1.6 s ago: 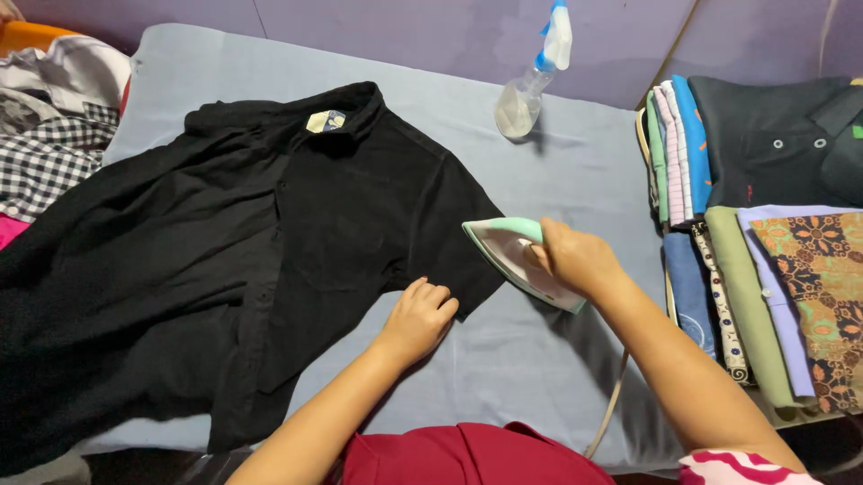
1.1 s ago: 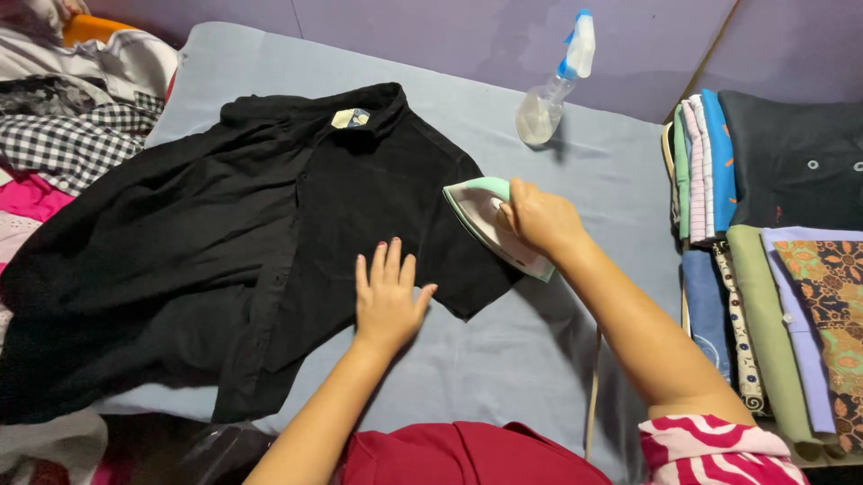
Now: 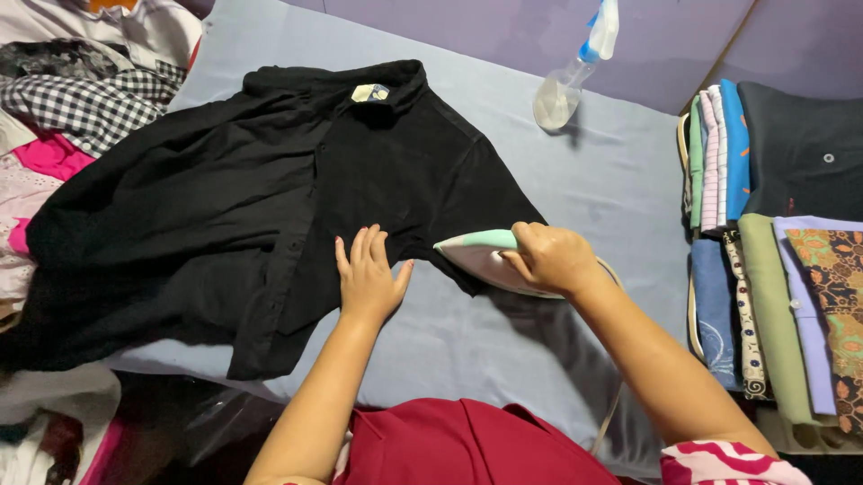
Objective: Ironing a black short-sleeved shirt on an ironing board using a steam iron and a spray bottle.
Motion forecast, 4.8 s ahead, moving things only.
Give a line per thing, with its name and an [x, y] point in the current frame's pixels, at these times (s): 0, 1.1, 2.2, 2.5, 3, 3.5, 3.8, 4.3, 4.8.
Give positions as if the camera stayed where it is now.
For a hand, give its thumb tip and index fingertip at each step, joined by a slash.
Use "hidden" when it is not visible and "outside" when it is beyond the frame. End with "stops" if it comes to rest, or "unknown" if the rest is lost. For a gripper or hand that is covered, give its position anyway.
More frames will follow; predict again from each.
mint green and white iron: [502, 261] [371, 186] [399, 91] [439, 132] [465, 159] [418, 134] [476, 190] [517, 185] [567, 239]
left hand: [409, 264]/[386, 236] [398, 255]/[366, 230] [378, 127]/[366, 103] [385, 133]/[363, 108] [420, 193]/[381, 147] [398, 192]/[364, 156] [396, 193]/[368, 153] [412, 191]/[410, 157] [461, 299]/[469, 270]
right hand: [502, 255]/[522, 243] [440, 194]/[466, 193] [431, 119]/[454, 116] [476, 162]/[500, 161] [495, 211]/[518, 204] [429, 155]/[454, 149] [502, 203]/[528, 200] [531, 181]/[555, 182] [580, 230]/[606, 234]

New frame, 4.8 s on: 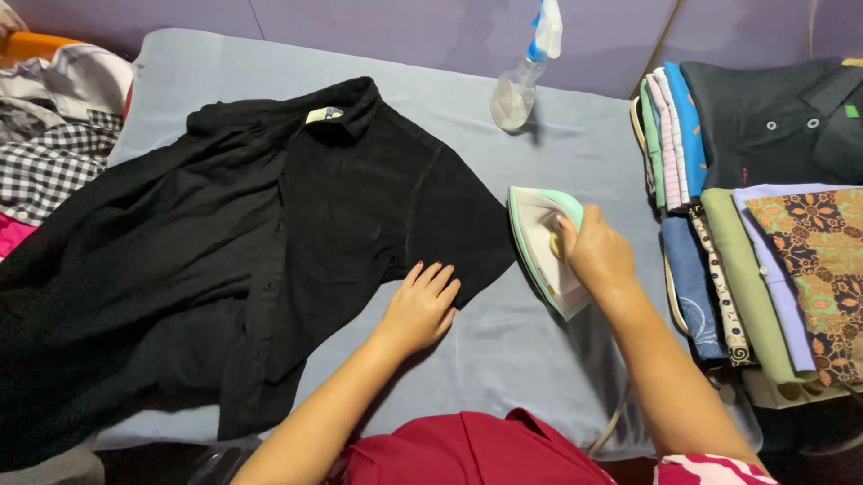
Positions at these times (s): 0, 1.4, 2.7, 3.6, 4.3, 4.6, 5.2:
black short-sleeved shirt: [256, 252] [256, 252] [258, 261] [242, 95] [299, 224] [290, 225] [290, 223]
mint green and white iron: [550, 248] [628, 166] [617, 210] stops
left hand: [451, 308]/[456, 279] [426, 205]/[421, 202] [189, 184]/[192, 166] [143, 35]/[143, 13] [233, 338]/[237, 323] [247, 335]/[235, 339] [444, 331]/[431, 290]
right hand: [558, 222]/[584, 222] [652, 177]/[664, 169] [494, 254]/[488, 241] outside [509, 318]/[499, 302] [473, 236]/[486, 226] [448, 271]/[461, 236]

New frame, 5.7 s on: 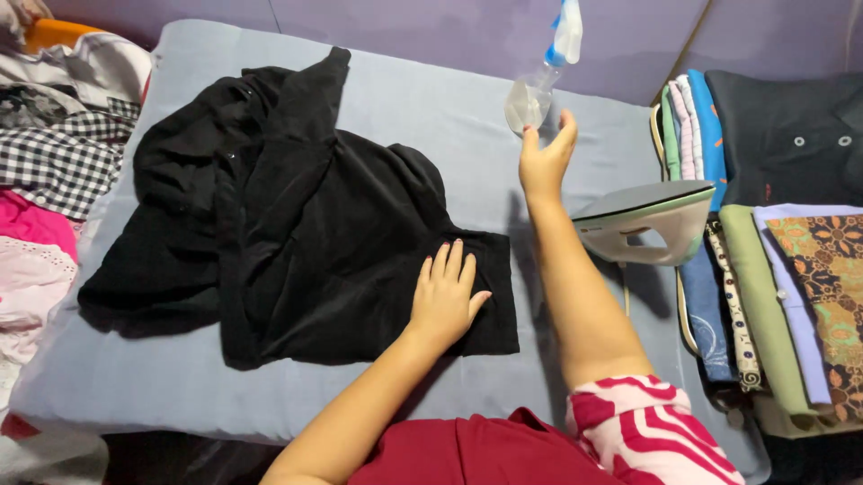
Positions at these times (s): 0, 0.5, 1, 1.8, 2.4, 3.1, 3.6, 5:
mint green and white iron: [649, 225] [649, 225] [649, 225] [649, 225] [649, 225] [628, 230] [496, 289] [447, 316]
clear spray bottle with blue and white nozzle: [538, 86] [518, 129] [575, 387] [508, 175] [516, 91] stops
left hand: [487, 299]/[465, 264] [492, 302]/[469, 251] [448, 383]/[444, 358] [279, 312]/[202, 317] [271, 333]/[230, 346] [266, 335]/[232, 323] [262, 334]/[224, 326] [256, 330]/[213, 319]
right hand: [528, 129]/[561, 112] [533, 106]/[554, 61] [546, 356]/[566, 313] [519, 149]/[533, 114] [546, 135]/[579, 113] [641, 249]/[664, 240] [503, 260]/[521, 260] [449, 312]/[470, 293]

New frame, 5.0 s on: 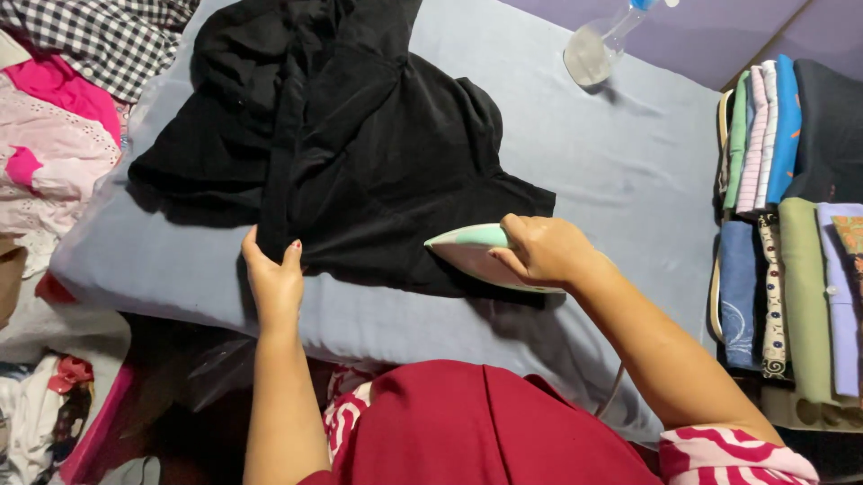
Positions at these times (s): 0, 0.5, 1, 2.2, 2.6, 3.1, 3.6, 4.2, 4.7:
black short-sleeved shirt: [351, 148] [345, 154] [333, 151] [322, 150] [327, 148] [331, 149] [328, 150] [344, 151] [366, 154]
mint green and white iron: [492, 256] [470, 289] [491, 287] [396, 257] [429, 248] [419, 271] [369, 275] [536, 256] [560, 278]
left hand: [297, 243]/[257, 225] [292, 241]/[246, 226] [299, 240]/[220, 234] [264, 210]/[239, 211] [266, 212]/[243, 212] [271, 208]/[249, 210] [271, 208]/[251, 207] [273, 211]/[254, 209] [294, 215]/[240, 208]
right hand: [494, 254]/[518, 238] [471, 296]/[496, 279] [498, 291]/[524, 279] [390, 253]/[415, 236] [419, 228]/[447, 218] [419, 266]/[443, 249] [363, 277]/[392, 259] [535, 232]/[562, 234] [565, 250]/[593, 252]

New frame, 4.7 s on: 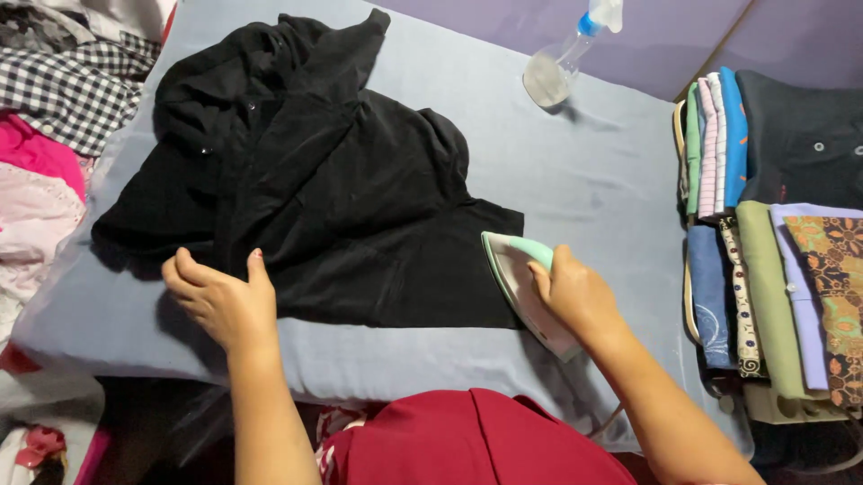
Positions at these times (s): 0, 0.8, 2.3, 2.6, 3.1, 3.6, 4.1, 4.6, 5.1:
mint green and white iron: [529, 287] [536, 284] [511, 278] [511, 257] [591, 298] [529, 298] [506, 279] [521, 292] [456, 301]
left hand: [260, 247]/[204, 245] [468, 248]/[459, 206] [481, 359]/[476, 329] [479, 358]/[476, 328] [509, 295]/[506, 258] [469, 294]/[460, 255] [465, 297]/[448, 250] [342, 291]/[280, 261] [334, 294]/[277, 261]
right hand: [531, 260]/[558, 260] [540, 260]/[568, 262] [514, 251]/[540, 254] [518, 222]/[545, 227] [601, 274]/[622, 259] [536, 274]/[552, 255] [512, 259]/[525, 232] [528, 281]/[530, 248] [457, 306]/[460, 279]

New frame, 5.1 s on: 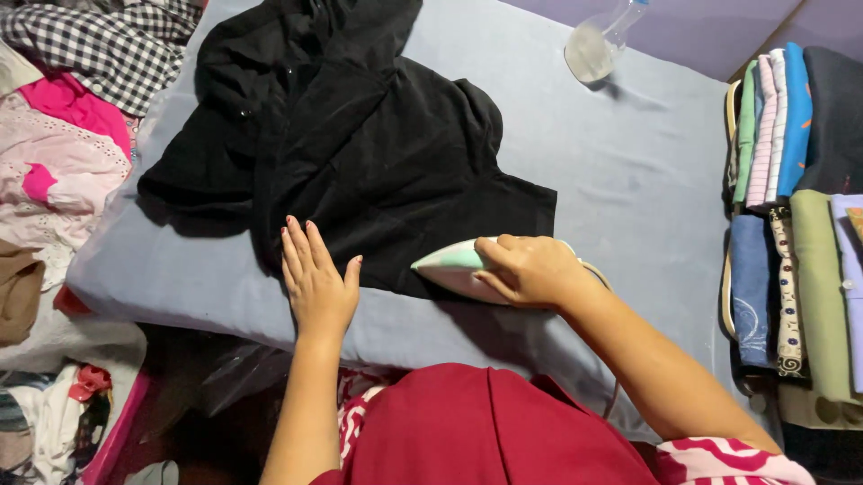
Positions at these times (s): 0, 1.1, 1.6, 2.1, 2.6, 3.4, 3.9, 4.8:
black short-sleeved shirt: [347, 152] [347, 152] [347, 152] [347, 152] [347, 152] [347, 152] [347, 152] [374, 164]
mint green and white iron: [479, 271] [582, 246] [607, 304] [563, 308] [567, 282] [644, 164] [702, 93] [710, 121]
left hand: [358, 258]/[305, 221] [357, 260]/[304, 224] [476, 289]/[471, 258] [506, 320]/[504, 304] [513, 318]/[516, 283] [523, 310]/[530, 291] [264, 188]/[216, 178] [417, 242]/[401, 247]
right hand: [479, 276]/[484, 250] [581, 232]/[597, 218] [605, 301]/[613, 278] [567, 296]/[588, 287] [570, 263]/[593, 259] [665, 133]/[689, 129] [715, 120]/[743, 109] [519, 125]/[515, 116]

